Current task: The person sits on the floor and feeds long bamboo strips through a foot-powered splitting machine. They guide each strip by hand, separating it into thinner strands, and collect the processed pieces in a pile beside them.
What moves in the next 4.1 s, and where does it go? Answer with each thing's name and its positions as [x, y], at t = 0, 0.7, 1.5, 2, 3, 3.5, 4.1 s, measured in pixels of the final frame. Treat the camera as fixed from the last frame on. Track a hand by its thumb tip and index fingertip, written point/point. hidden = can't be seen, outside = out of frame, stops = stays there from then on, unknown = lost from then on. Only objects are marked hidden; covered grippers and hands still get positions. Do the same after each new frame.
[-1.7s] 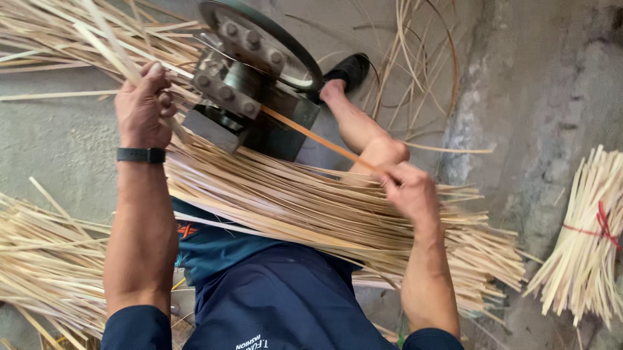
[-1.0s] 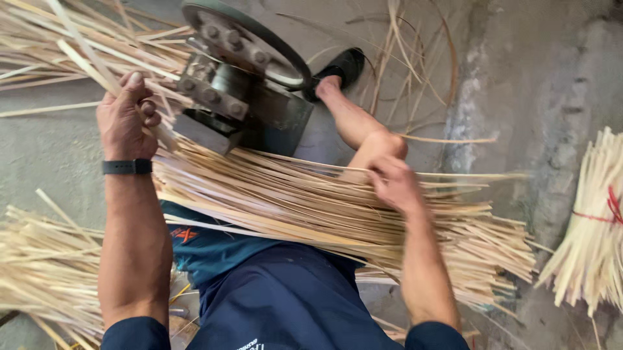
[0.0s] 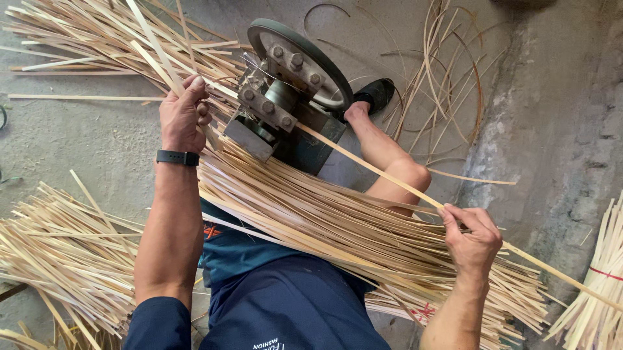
small bunch of pale bamboo strips: [173, 83] [184, 78] [179, 80] [178, 81] [184, 82] [185, 85] [188, 90]
thin bamboo strip: [450, 211] [302, 133] hidden hidden hidden hidden hidden
thin bamboo strip: hidden hidden [471, 235] [402, 195] hidden hidden hidden
thin bamboo strip: hidden hidden hidden hidden [453, 237] [456, 224] [337, 157]
left hand: [198, 81]/[198, 77] [205, 72]/[208, 72] [201, 78]/[203, 75] [202, 79]/[204, 76] [208, 79]/[209, 76] [209, 81]/[210, 78] [211, 87]/[212, 85]
right hand: [443, 208]/[450, 202] [375, 206]/[378, 193] [446, 224]/[449, 216] [387, 195]/[393, 181] [387, 219]/[391, 209] [423, 209]/[421, 200] [342, 197]/[345, 183]

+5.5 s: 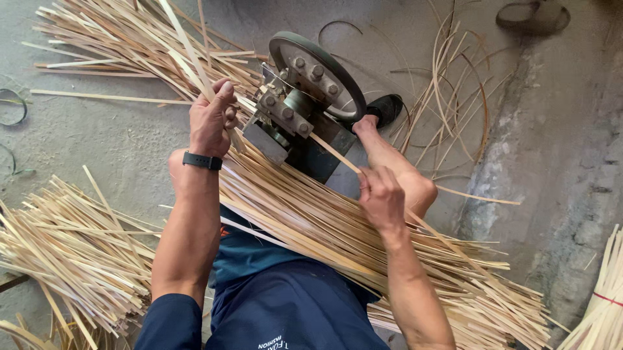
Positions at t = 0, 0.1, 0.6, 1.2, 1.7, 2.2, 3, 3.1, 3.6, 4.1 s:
large bundle of bamboo strips: [360, 245] [360, 245] [360, 245] [360, 245] [360, 245] [357, 246] [350, 241] [348, 241] [359, 242] [359, 242]
small bunch of pale bamboo strips: [205, 86] [205, 84] [182, 62] [520, 161] [556, 106] hidden hidden hidden hidden hidden
thin bamboo strip: [389, 194] [389, 194] [323, 145] hidden hidden hidden hidden hidden hidden hidden
thin bamboo strip: hidden hidden hidden hidden hidden hidden hidden hidden [449, 198] [388, 196]
left hand: [226, 85]/[229, 81] [225, 84]/[227, 79] [186, 61]/[199, 55] [417, 206]/[422, 207] [306, 232]/[305, 223] [275, 213]/[281, 207] [279, 217]/[279, 205] [276, 215]/[277, 208] [233, 185]/[234, 197] [242, 164]/[243, 163]
right hand: [360, 174]/[361, 167] [358, 176]/[359, 166] [369, 206]/[376, 192] [455, 187]/[447, 170] [516, 135]/[514, 140] [331, 204]/[331, 210] [344, 206]/[349, 194] [346, 202]/[349, 192] [444, 197]/[441, 199] [370, 182]/[370, 180]

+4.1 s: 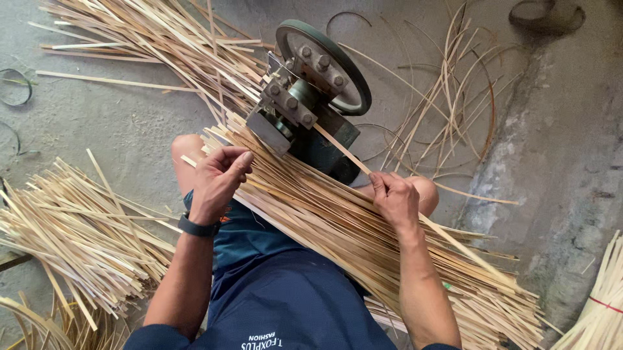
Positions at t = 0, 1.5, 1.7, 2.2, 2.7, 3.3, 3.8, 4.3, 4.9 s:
thin bamboo strip: hidden [395, 188] [373, 169] hidden hidden hidden hidden hidden hidden
thin bamboo strip: hidden hidden hidden hidden [398, 218] [445, 217] [449, 213] [422, 219] [330, 133]
left hand: [247, 156]/[249, 155] [263, 159]/[263, 156] [264, 160]/[265, 158] [264, 163]/[265, 160] [308, 206]/[312, 182] [300, 190]/[297, 190] [254, 152]/[249, 143] [246, 161]/[244, 155] [240, 163]/[240, 156]
right hand: [376, 177]/[376, 175] [390, 183]/[390, 182] [373, 168]/[374, 165] [343, 194]/[349, 186] [405, 220]/[405, 214] [407, 213]/[411, 204] [444, 215]/[451, 207] [406, 203]/[405, 199] [356, 194]/[357, 187]

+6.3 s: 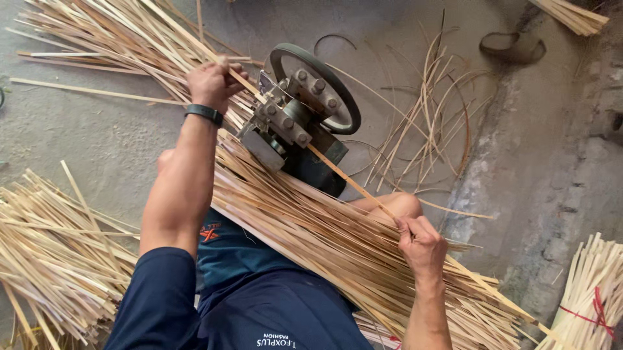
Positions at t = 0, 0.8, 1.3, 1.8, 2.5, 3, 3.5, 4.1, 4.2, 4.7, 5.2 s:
thin bamboo strip: [409, 227] [356, 188] hidden hidden hidden hidden hidden hidden hidden hidden hidden
thin bamboo strip: hidden [223, 50] [207, 41] [155, 101] [472, 62] hidden hidden hidden hidden hidden hidden
thin bamboo strip: hidden hidden hidden hidden [447, 243] [382, 207] hidden hidden hidden hidden hidden
thin bamboo strip: hidden hidden hidden hidden hidden hidden hidden [350, 228] [355, 229] [461, 199] [485, 171]
left hand: [227, 59]/[230, 64] [124, 50]/[127, 63] [235, 61]/[244, 71] [122, 54]/[155, 57] [432, 146]/[417, 79] [236, 122]/[236, 114] [253, 160]/[254, 158] [246, 177]/[250, 181] [252, 179]/[258, 183] [272, 186]/[277, 189] [253, 173]/[253, 173]
right hand: [398, 219]/[403, 220] [369, 200]/[372, 195] [345, 227]/[347, 216] [349, 232]/[352, 224] [414, 224]/[419, 218] [362, 196]/[363, 188] [337, 214]/[343, 206] [349, 227]/[344, 228] [357, 228]/[351, 229] [433, 191]/[424, 191] [357, 203]/[354, 200]

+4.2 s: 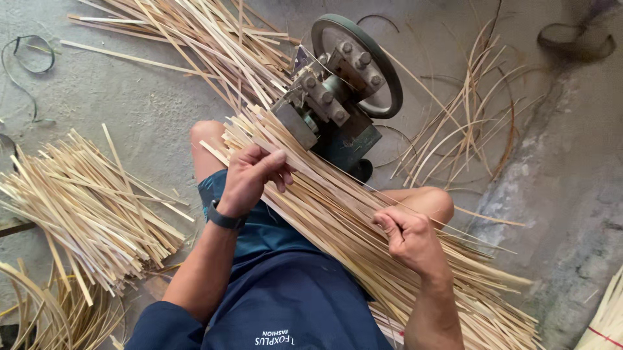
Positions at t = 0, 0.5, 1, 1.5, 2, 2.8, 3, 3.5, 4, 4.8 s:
thin bamboo strip: [380, 214] [502, 194] [531, 167] [502, 139] stops
thin bamboo strip: hidden hidden hidden [469, 217] [407, 194] hidden hidden hidden hidden hidden
thin bamboo strip: hidden hidden hidden hidden hidden [415, 228] [417, 224] [415, 222] [464, 234] [394, 185]
left hand: [278, 154]/[283, 159] [298, 162]/[302, 166] [279, 148]/[280, 148] [268, 137]/[268, 137] [263, 135]/[264, 136] [262, 128]/[263, 129] [269, 129]/[271, 130] [272, 134]/[286, 142] [275, 140]/[277, 141] [258, 119]/[260, 117]
right hand: [380, 215]/[375, 216] [469, 184]/[459, 183] [383, 191]/[379, 187] [475, 219]/[473, 212] [395, 187]/[400, 177] [401, 224]/[402, 211] [418, 226]/[420, 219] [402, 227]/[402, 221] [431, 210]/[439, 208] [392, 186]/[395, 177]

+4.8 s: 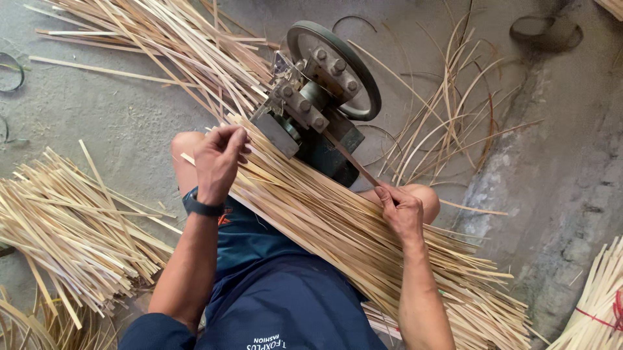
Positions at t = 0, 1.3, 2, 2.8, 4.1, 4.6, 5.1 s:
thin bamboo strip: hidden [352, 207] [386, 211] [402, 195] hidden hidden hidden
thin bamboo strip: hidden hidden hidden hidden [374, 224] [513, 225] [390, 193]
left hand: [240, 131]/[242, 128] [269, 194]/[275, 187] [273, 165]/[277, 166] [283, 176]/[279, 155] [238, 163]/[239, 150] [303, 187]/[306, 170] [310, 193]/[325, 180]
right hand: [377, 188]/[381, 179] [365, 179]/[376, 163] [368, 212]/[372, 203] [367, 169]/[370, 164] [382, 231]/[381, 222] [504, 232]/[510, 224] [361, 181]/[368, 164]

